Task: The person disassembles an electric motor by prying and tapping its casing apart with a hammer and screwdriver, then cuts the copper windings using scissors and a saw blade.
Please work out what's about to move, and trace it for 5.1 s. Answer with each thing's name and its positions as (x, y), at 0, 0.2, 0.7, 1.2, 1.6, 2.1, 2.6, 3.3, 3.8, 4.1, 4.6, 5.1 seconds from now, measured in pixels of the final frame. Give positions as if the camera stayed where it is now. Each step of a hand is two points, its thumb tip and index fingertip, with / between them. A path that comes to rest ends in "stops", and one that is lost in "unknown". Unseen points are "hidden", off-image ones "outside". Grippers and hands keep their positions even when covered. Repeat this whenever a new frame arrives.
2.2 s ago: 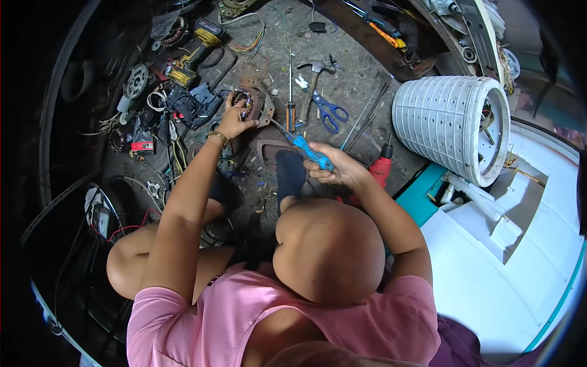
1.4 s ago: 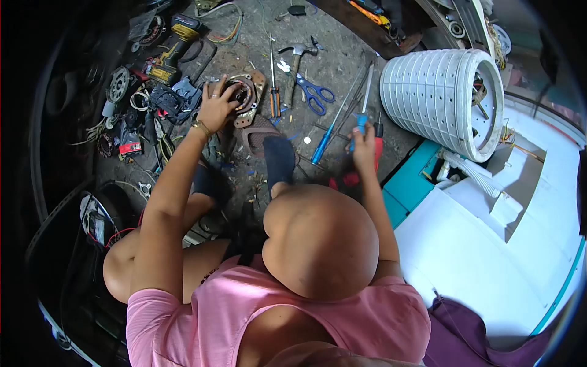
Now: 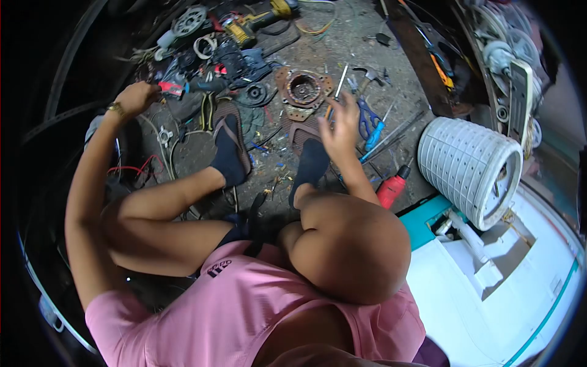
rusty motor end casing: (305, 97) (305, 97) (318, 86) (316, 88) (314, 88) (309, 93) (308, 97) (310, 97) stops
long screwdriver with black and blue handle: (179, 87) (270, 120) (358, 139) (370, 131) (362, 135) (363, 133) (361, 136) (354, 138) (348, 148) (362, 145) (363, 144) (359, 137)
left hand: (159, 99)/(158, 95) (225, 111)/(227, 104) (322, 106)/(311, 90) (313, 108)/(307, 94) (312, 107)/(306, 95) (291, 102)/(291, 92) (299, 95)/(292, 95) (304, 91)/(295, 93) (310, 88)/(303, 88) (304, 102)/(299, 99) (315, 109)/(303, 98) (313, 107)/(301, 99)
right hand: (318, 121)/(329, 99) (286, 147)/(291, 112) (365, 168)/(373, 150) (379, 150)/(376, 132) (369, 156)/(372, 138) (371, 152)/(369, 138) (375, 156)/(374, 143) (365, 164)/(366, 144) (357, 166)/(349, 155) (377, 176)/(378, 154) (369, 169)/(369, 152) (368, 161)/(367, 146)

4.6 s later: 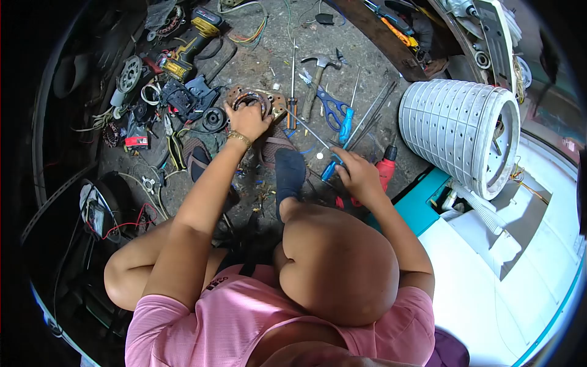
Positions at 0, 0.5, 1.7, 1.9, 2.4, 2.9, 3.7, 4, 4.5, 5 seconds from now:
motor stator with copper windings: (251, 105) (247, 107) (238, 102) (235, 110) (251, 111) (256, 111) (243, 104) (242, 104) (264, 110) (297, 132)
rusty motor end casing: (268, 104) (264, 104) (255, 98) (253, 106) (268, 112) (272, 112) (258, 110) (263, 104) (292, 99) (334, 47)
long screwdriver with black and blue handle: (324, 145) (317, 138) (292, 148) (315, 152) (323, 139) (322, 134) (376, 142) (348, 158) stops
left hand: (271, 119)/(257, 112) (267, 118)/(255, 113) (256, 112)/(243, 114) (251, 125)/(240, 121) (251, 134)/(254, 120) (256, 133)/(259, 121) (245, 119)/(241, 114) (252, 117)/(245, 108) (272, 113)/(270, 107) (306, 153)/(295, 138)
right hand: (340, 168)/(335, 150) (337, 160)/(331, 144) (307, 165)/(298, 155) (342, 174)/(338, 157) (340, 163)/(339, 146) (336, 153)/(333, 140) (375, 173)/(383, 159) (294, 150)/(316, 117) (295, 104)/(305, 100) (358, 35)/(378, 32)

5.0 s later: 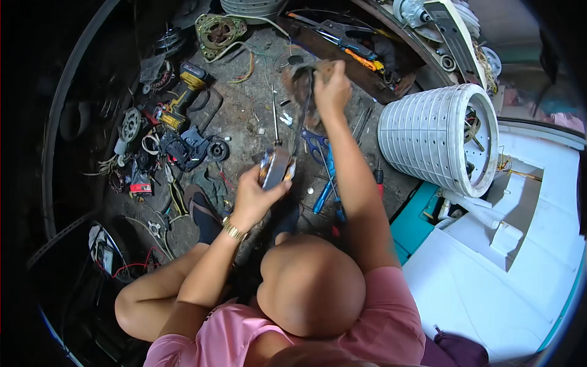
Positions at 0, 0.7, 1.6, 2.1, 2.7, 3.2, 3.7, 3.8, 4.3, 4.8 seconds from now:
motor stator with copper windings: (276, 169) (195, 182) (248, 164) (247, 160) (231, 160) (224, 171) stops
rusty motor end casing: (305, 86) (496, 142) (474, 129) stops
blue-handled scissors: (312, 140) (312, 140) (312, 140) (306, 135) (322, 148) (319, 137) (284, 148) (278, 156) (254, 163) (245, 157)
black sleeved motor cable: (301, 119) (210, 123) (266, 112) (266, 112) (251, 112) (204, 118) (217, 115) (209, 123) (172, 140) (205, 106)
left hand: (286, 186)/(276, 175) (193, 182)/(194, 172) (232, 178)/(232, 164) (269, 171)/(268, 160) (244, 166)/(240, 159) (221, 169)/(213, 167) (223, 155)/(220, 152) (221, 154)/(220, 152) (217, 154)/(215, 151) (227, 143)/(221, 140)
right hand: (321, 72)/(338, 66) (515, 160)/(522, 169) (324, 224)/(327, 218) (317, 151)/(317, 141) (317, 149)/(317, 142) (330, 157)/(329, 140) (290, 166)/(290, 147) (290, 169)/(287, 151) (275, 171)/(268, 155) (265, 160)/(252, 147)

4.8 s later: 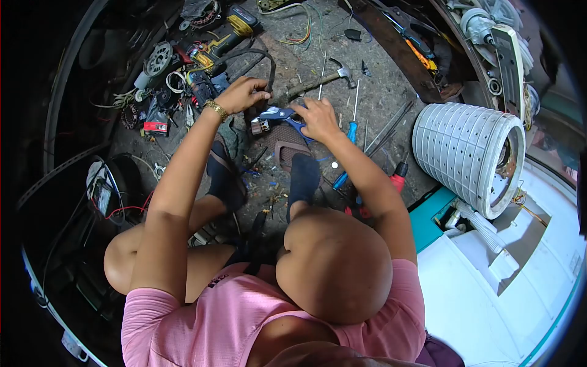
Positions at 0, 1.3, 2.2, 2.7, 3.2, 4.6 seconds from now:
motor stator with copper windings: (260, 120) (260, 114) (271, 155) (235, 249) (200, 293) (188, 293)
blue-handled scissors: (283, 115) (341, 144) (341, 142) (456, 315) (291, 308) (478, 319)
black sleeved motor cable: (252, 52) (542, 215) hidden hidden hidden hidden
left hand: (269, 95)/(262, 91) (291, 123)/(259, 101) (239, 145)/(250, 145) (209, 286)/(219, 257) (223, 344)/(197, 306) (208, 344)/(180, 301)
right hand: (302, 124)/(292, 107) (542, 211)/(552, 211) (348, 148)/(351, 130) (394, 330)/(404, 310) (281, 336)/(271, 339) outside

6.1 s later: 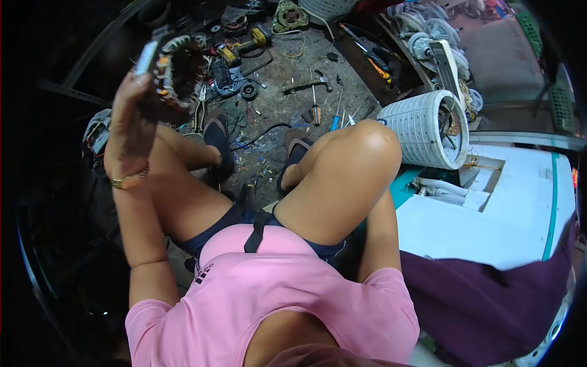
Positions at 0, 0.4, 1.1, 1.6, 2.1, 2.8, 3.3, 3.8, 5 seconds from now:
motor stator with copper windings: (172, 75) (202, 15) (237, 52) (277, 94) (263, 97) (272, 93) (292, 82) (281, 89) (281, 84)
blue-handled scissors: (352, 120) (353, 105) (361, 97) stops
claw hammer: (306, 84) (306, 84) (334, 94) (342, 106) (352, 114) (347, 109) stops
left hand: (138, 75)/(163, 53) (168, 14)/(182, 12) (245, 54)/(231, 49) (269, 101)/(278, 98) (253, 111)/(260, 90) (267, 109)/(263, 80) (289, 91)/(286, 70) (275, 101)/(276, 75) (286, 97)/(270, 67)
right hand: (361, 130)/(370, 129) (349, 110)/(362, 106) (325, 103)/(330, 98) (342, 110)/(352, 106) (350, 120)/(360, 114) (351, 164)/(360, 159) (326, 167)/(340, 160) (393, 137)/(394, 133) (402, 67)/(411, 67)

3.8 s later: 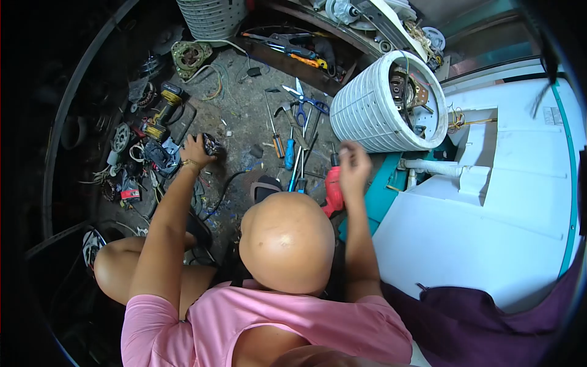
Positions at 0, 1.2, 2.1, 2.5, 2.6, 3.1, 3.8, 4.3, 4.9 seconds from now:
motor stator with copper windings: (210, 147) (208, 141) (190, 230) (190, 230) (190, 230) (190, 230) (190, 230) (225, 123) (216, 133)
dark-handled saw blade: hidden (324, 47) (217, 83) (252, 82) (267, 72) (282, 86) (312, 127) (287, 116) (270, 144)
left hand: (212, 160)/(200, 133) (221, 150)/(190, 130) (143, 165)/(134, 147) (135, 150)/(131, 132) (134, 148)/(130, 129) (109, 164)/(109, 146) (176, 137)/(171, 119) (240, 133)/(234, 111) (217, 149)/(206, 121)
right hand: (342, 152)/(342, 146) (322, 52)/(332, 46) (202, 121)/(235, 96) (241, 115)/(257, 90) (251, 96)/(269, 72) (263, 114)/(281, 93) (288, 145)/(300, 130) (284, 128)/(288, 124) (266, 152)/(270, 145)

